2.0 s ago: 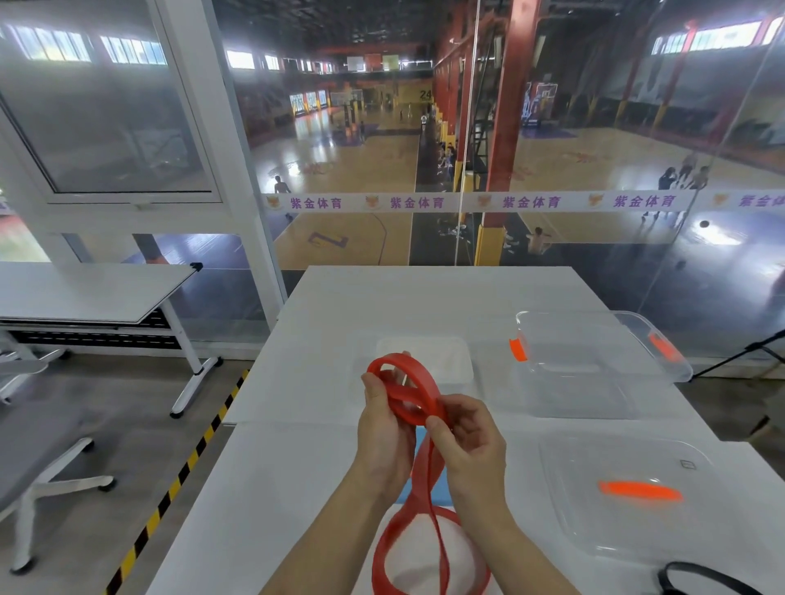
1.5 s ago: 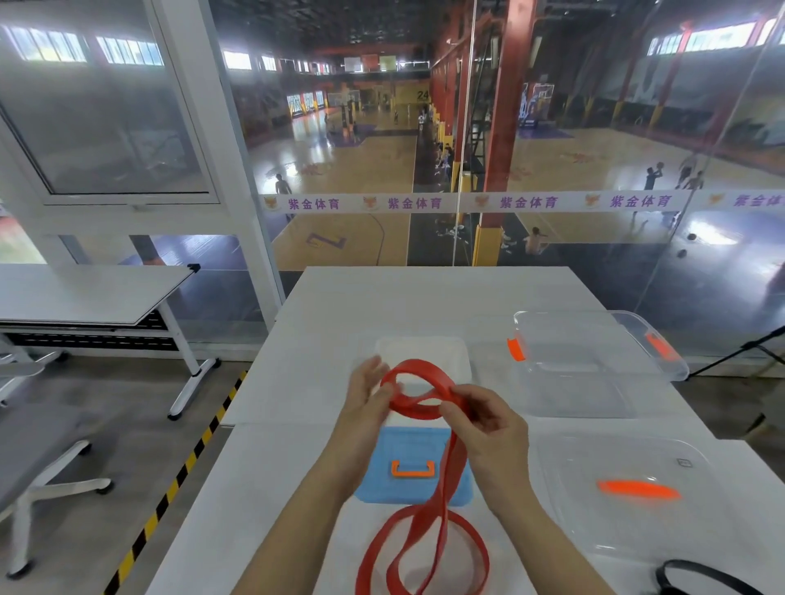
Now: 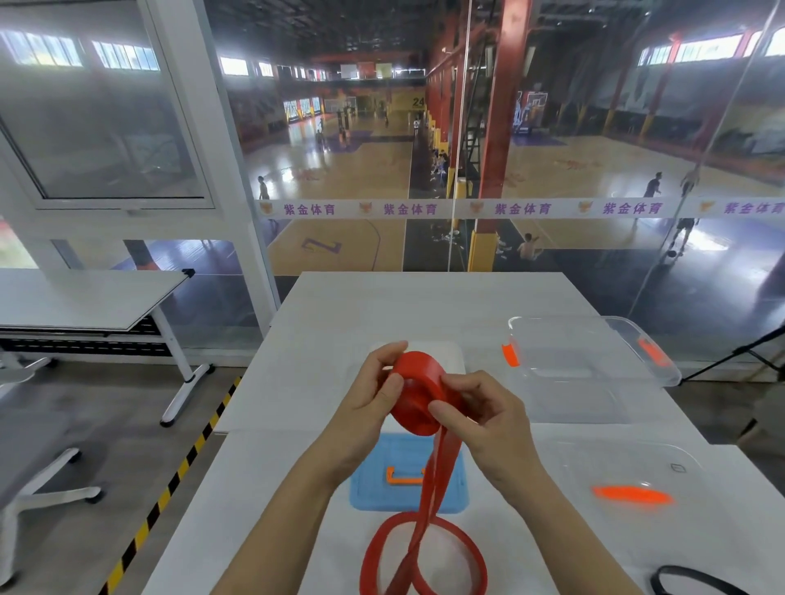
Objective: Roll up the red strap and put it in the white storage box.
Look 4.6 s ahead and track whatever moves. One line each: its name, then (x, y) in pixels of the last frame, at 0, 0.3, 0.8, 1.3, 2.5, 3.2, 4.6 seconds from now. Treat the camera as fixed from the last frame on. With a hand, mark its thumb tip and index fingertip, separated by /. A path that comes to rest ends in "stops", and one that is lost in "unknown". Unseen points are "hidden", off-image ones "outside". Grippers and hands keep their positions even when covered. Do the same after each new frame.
red strap: (421, 395) (426, 407) (420, 376) (427, 392) (453, 376) (446, 362) (447, 373)
left hand: (407, 369)/(414, 344) (421, 380)/(429, 354) (408, 358)/(423, 337) (408, 351)/(421, 330) (409, 347)/(426, 324) (431, 349)/(442, 313) (418, 352)/(436, 332)
right hand: (432, 405)/(440, 384) (430, 409)/(436, 386) (462, 391)/(454, 390) (429, 417)/(444, 390) (447, 389)/(464, 364) (450, 382)/(460, 355) (448, 388)/(461, 361)

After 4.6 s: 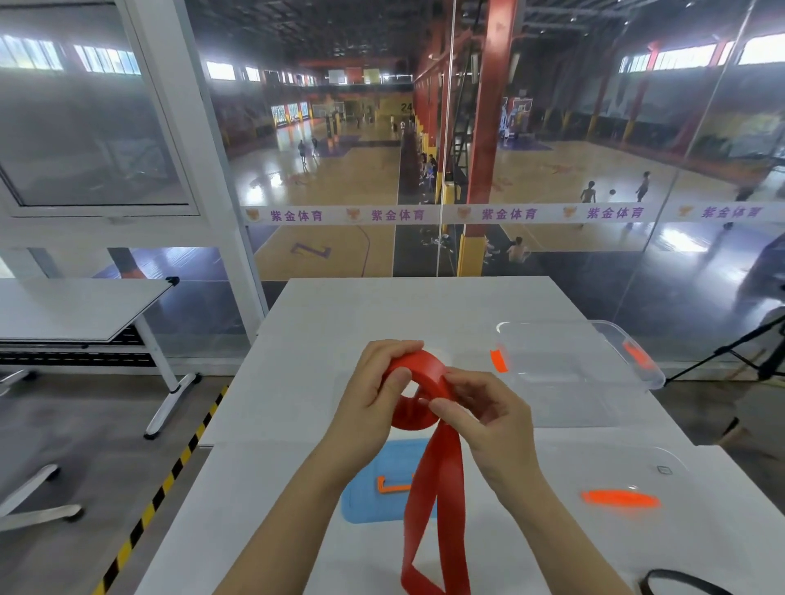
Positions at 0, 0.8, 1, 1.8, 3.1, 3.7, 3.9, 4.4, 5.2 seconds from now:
red strap: (432, 386) (421, 401) (421, 422) (419, 403) (429, 390) (410, 354) (405, 346) (344, 334) (423, 355)
left hand: (401, 366)/(420, 345) (409, 380)/(408, 353) (422, 388)/(439, 358) (373, 371)/(385, 349) (377, 343)/(391, 334) (339, 306)/(360, 302) (330, 299)/(348, 294) (278, 297)/(297, 297) (382, 314)/(389, 301)
right hand: (433, 402)/(446, 375) (433, 411)/(444, 386) (431, 418)/(439, 392) (429, 422)/(439, 396) (444, 480)/(440, 461) (444, 522)/(435, 483) (439, 507)/(448, 492) (511, 446)/(512, 426) (449, 422)/(456, 397)

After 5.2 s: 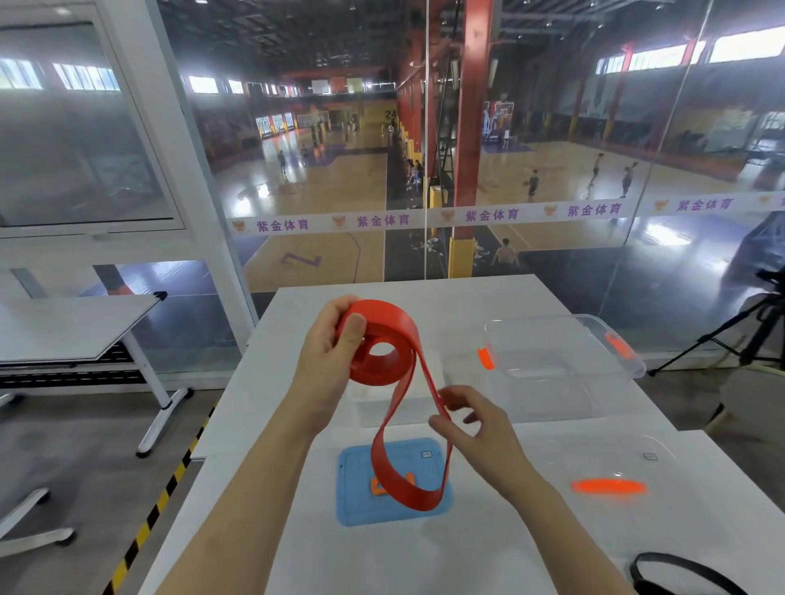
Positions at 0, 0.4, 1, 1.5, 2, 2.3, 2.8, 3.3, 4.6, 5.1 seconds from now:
red strap: (402, 352) (410, 361) (416, 368) (422, 370) (430, 369) (424, 377) (415, 381) (417, 394) (399, 402) (407, 404)
left hand: (359, 314)/(366, 302) (377, 326)/(378, 309) (370, 329)/(381, 320) (363, 338)/(381, 328) (369, 349)/(389, 344) (408, 363)/(419, 339) (374, 336)/(387, 319) (413, 365)/(432, 352) (363, 356)/(373, 349) (377, 363)/(383, 362)
right hand: (431, 417)/(438, 393) (421, 377)/(431, 344) (435, 380)/(441, 355) (428, 381)/(434, 355) (435, 381)/(442, 361) (432, 389)/(440, 373) (433, 391)/(445, 365) (422, 404)/(439, 380) (418, 410)/(429, 384) (432, 404)/(434, 381)

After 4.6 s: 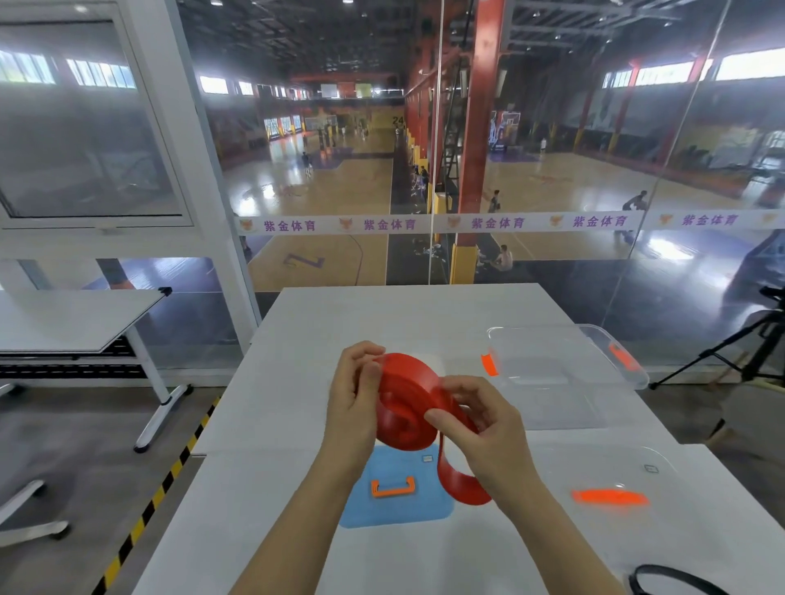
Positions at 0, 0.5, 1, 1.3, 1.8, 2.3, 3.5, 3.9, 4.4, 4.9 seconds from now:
red strap: (410, 402) (418, 404) (405, 397) (399, 401) (379, 406) (384, 374) (377, 389) (380, 399) stops
left hand: (376, 356)/(386, 349) (389, 363)/(395, 362) (367, 367)/(383, 357) (333, 363)/(354, 358) (315, 378)/(335, 370) (344, 371)/(349, 356) (349, 364)/(368, 378) (355, 373)/(359, 367) (358, 376)/(365, 366) (357, 381)/(348, 372)
right hand: (428, 411)/(440, 385) (442, 405)/(445, 382) (430, 408)/(434, 384) (411, 412)/(416, 387) (387, 418)/(390, 392) (388, 384)/(395, 368) (389, 378)/(388, 373) (394, 387)/(393, 382) (394, 391)/(399, 386) (397, 384)/(403, 380)

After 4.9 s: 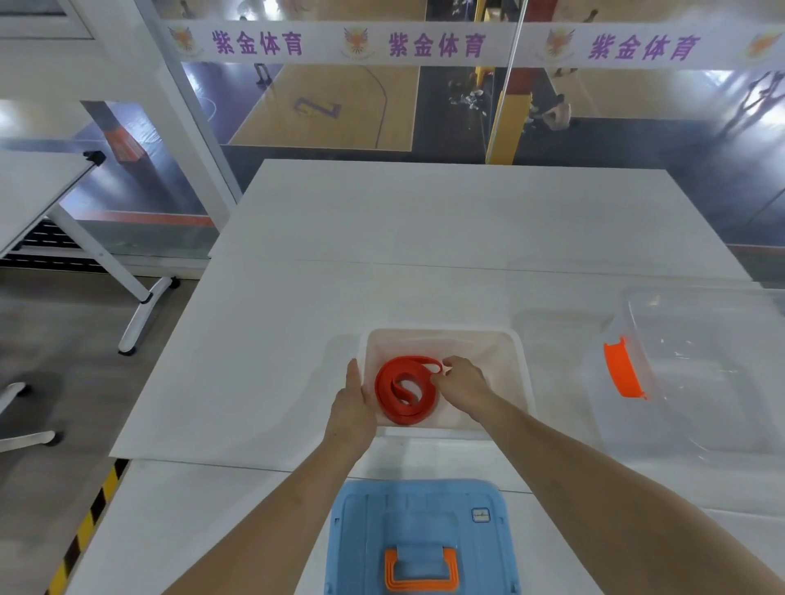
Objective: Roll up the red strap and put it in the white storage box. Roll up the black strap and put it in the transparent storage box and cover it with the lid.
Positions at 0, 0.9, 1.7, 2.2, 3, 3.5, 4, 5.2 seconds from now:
red strap: (406, 390) (412, 372) stops
left hand: (365, 385)/(350, 358) outside outside outside outside unknown
right hand: (435, 375)/(445, 360) outside outside outside unknown

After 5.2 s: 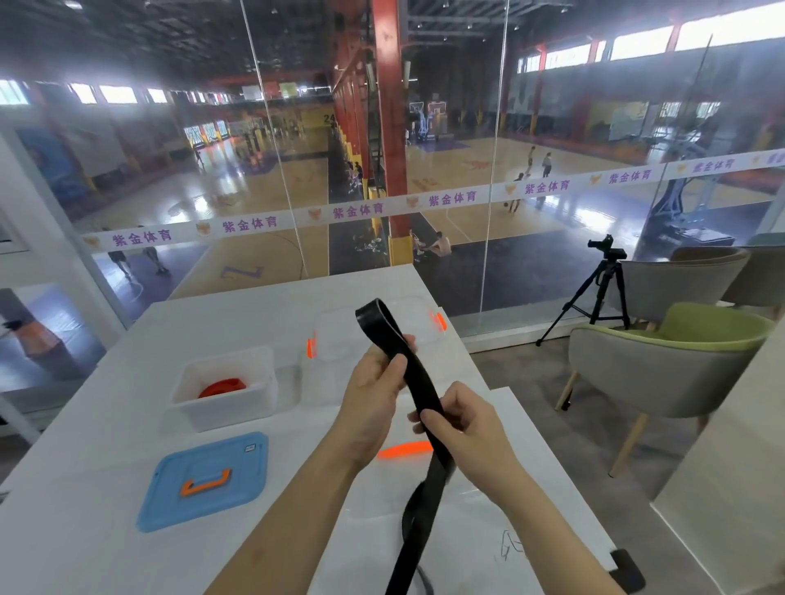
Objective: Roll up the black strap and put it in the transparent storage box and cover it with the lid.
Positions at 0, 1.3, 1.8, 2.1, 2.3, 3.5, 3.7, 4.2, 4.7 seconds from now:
black strap: (426, 399) (457, 357) (448, 357) (446, 359) (448, 363) (412, 356) (418, 356) (420, 342) (426, 345)
left hand: (397, 355)/(415, 341) (390, 323)/(362, 281) (394, 321)/(392, 306) (409, 328)/(399, 314) (399, 324)/(402, 313) (363, 307)/(379, 300) (366, 312)/(388, 305) (400, 335)/(407, 317) (399, 321)/(404, 314)
right hand: (428, 414)/(439, 420) (440, 301)/(436, 289) (424, 312)/(426, 300) (422, 313)/(421, 307) (423, 317)/(424, 311) (410, 375)/(420, 362) (418, 374)/(428, 361) (434, 354)/(435, 341) (426, 356)/(437, 338)

